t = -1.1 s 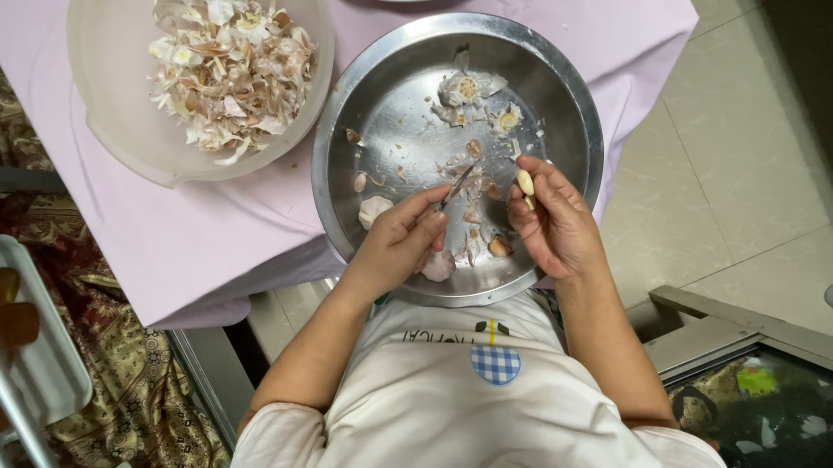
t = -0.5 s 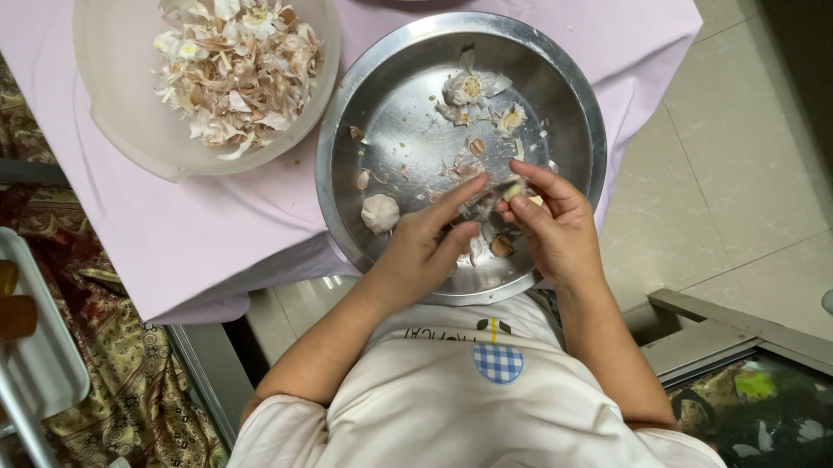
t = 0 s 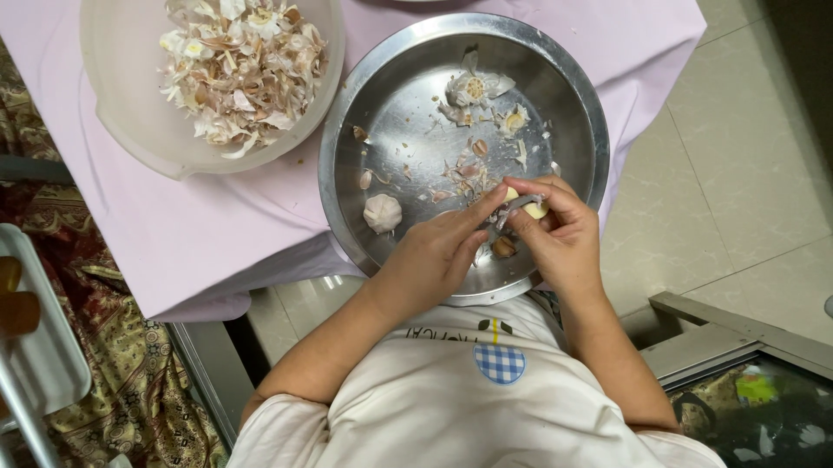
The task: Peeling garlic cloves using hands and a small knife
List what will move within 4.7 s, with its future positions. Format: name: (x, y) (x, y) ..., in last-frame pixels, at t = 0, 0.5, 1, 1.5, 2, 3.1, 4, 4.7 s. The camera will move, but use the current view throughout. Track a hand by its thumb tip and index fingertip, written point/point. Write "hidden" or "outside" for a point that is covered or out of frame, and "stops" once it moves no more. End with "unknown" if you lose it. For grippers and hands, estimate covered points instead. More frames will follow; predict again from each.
small knife with green handle: (479, 227) (450, 227) (470, 228) (472, 228) (472, 226) (472, 233) (463, 239) (464, 245)
left hand: (486, 231)/(511, 186) (468, 217)/(487, 172) (478, 223)/(504, 183) (484, 230)/(503, 184) (482, 230)/(499, 185) (482, 242)/(504, 193) (479, 228)/(489, 199) (479, 229)/(489, 208)
right hand: (501, 211)/(509, 180) (505, 204)/(507, 182) (498, 208)/(506, 189) (509, 207)/(515, 182) (516, 209)/(516, 179) (516, 213)/(510, 184) (516, 200)/(503, 178) (514, 201)/(505, 176)

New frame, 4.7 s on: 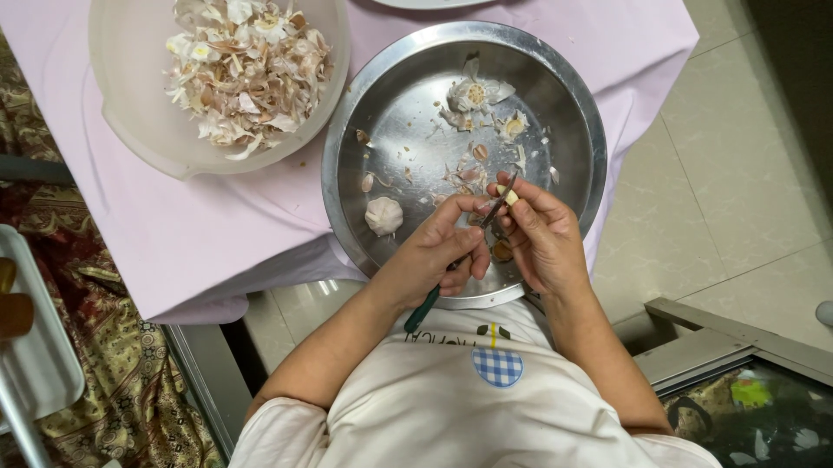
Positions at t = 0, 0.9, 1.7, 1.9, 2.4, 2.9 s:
small knife with green handle: (466, 244) (476, 234) (414, 221) stops
garlic clove: (508, 195) (513, 195) (500, 158) (499, 85) hidden hidden
small peeled garlic clove: hidden (534, 205) (502, 180) hidden hidden hidden
left hand: (480, 229)/(490, 208) (480, 240)/(493, 219) (427, 200)/(428, 153) (426, 202)/(427, 159) (431, 205)/(431, 163) (433, 204)/(431, 156)
right hand: (515, 203)/(506, 178) (509, 209)/(514, 177) (519, 178)/(492, 134) (506, 100)/(499, 50) (515, 29)/outside (494, 190)/(490, 183)

